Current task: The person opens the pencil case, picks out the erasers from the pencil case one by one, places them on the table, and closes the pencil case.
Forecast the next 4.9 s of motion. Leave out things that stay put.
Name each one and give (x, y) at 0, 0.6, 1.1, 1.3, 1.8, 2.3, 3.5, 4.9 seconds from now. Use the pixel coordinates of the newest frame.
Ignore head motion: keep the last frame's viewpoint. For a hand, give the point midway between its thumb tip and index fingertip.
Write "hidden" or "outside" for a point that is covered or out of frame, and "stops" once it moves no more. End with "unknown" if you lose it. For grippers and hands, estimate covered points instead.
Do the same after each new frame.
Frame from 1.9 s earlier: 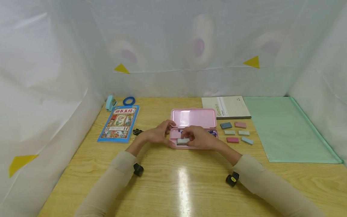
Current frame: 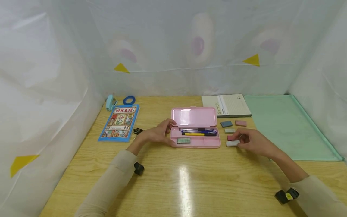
green patterned eraser: (184, 140) (184, 140) (184, 140) (184, 140) (184, 140) (184, 142) (188, 140) (251, 148)
right hand: (236, 143) (236, 141) (210, 141) (199, 143) (188, 144) (189, 143) (193, 139) (257, 145)

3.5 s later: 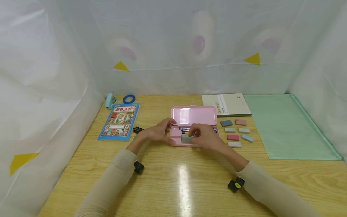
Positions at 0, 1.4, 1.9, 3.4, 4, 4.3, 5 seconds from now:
pink pencil case: (195, 127) (195, 127) (195, 127) (195, 127) (194, 134) stops
green patterned eraser: (188, 139) (251, 147) (251, 147) (253, 149) stops
right hand: (193, 138) (257, 145) (257, 144) (221, 104) (205, 120) (196, 136) (195, 138)

